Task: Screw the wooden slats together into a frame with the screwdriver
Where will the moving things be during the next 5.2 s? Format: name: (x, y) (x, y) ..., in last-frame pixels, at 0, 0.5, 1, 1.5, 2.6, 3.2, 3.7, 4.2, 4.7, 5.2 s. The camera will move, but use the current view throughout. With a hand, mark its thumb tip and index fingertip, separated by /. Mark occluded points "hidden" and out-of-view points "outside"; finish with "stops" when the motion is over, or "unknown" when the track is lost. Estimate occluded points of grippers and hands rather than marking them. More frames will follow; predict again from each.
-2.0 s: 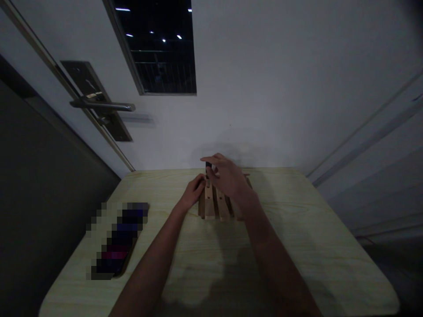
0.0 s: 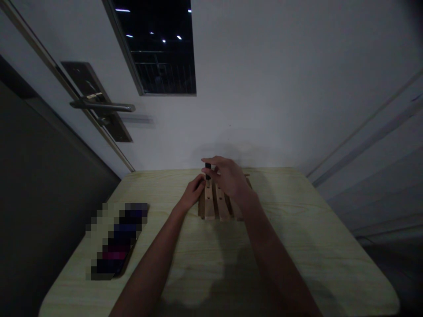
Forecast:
right hand: (204, 169)/(202, 161) (208, 171)/(199, 163) (209, 172)/(200, 163) (211, 173)/(199, 158) (208, 172)/(199, 167) (205, 174)/(202, 171) (201, 173)/(208, 172) (201, 169)/(209, 170) (202, 167)/(207, 168) (208, 166)/(202, 161)

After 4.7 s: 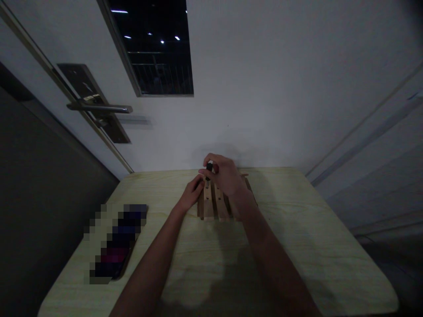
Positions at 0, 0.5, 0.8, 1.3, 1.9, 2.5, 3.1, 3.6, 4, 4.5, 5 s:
right hand: (200, 168)/(205, 169) (206, 167)/(200, 162) (203, 169)/(207, 168) (206, 170)/(197, 164) (204, 173)/(200, 170) (207, 172)/(199, 162) (205, 172)/(200, 164) (202, 172)/(206, 170) (204, 171)/(200, 166) stops

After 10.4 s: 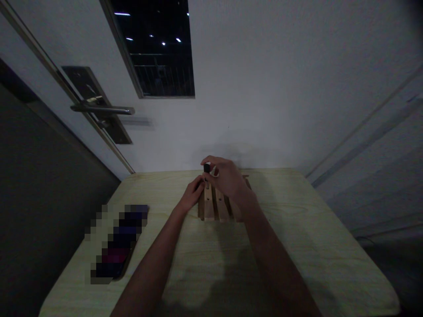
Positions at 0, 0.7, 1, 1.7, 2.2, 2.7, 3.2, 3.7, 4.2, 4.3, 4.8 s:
right hand: (207, 174)/(201, 166) (204, 168)/(200, 165) (206, 170)/(198, 164) (202, 173)/(206, 171) (199, 173)/(212, 173) (201, 171)/(202, 175) (207, 170)/(200, 163) (207, 171)/(209, 166) (209, 170)/(198, 165) (209, 171)/(197, 165) (205, 173)/(201, 171)

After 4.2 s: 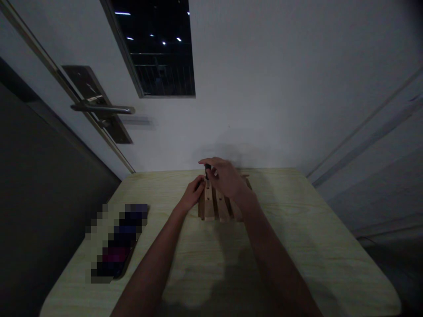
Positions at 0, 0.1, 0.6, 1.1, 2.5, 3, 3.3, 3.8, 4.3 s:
right hand: (209, 170)/(199, 165) (210, 171)/(198, 165) (205, 173)/(202, 171) (198, 175)/(208, 174) (204, 170)/(203, 165) (211, 172)/(201, 160) (208, 174)/(200, 164) (209, 171)/(200, 162) (206, 171)/(199, 165)

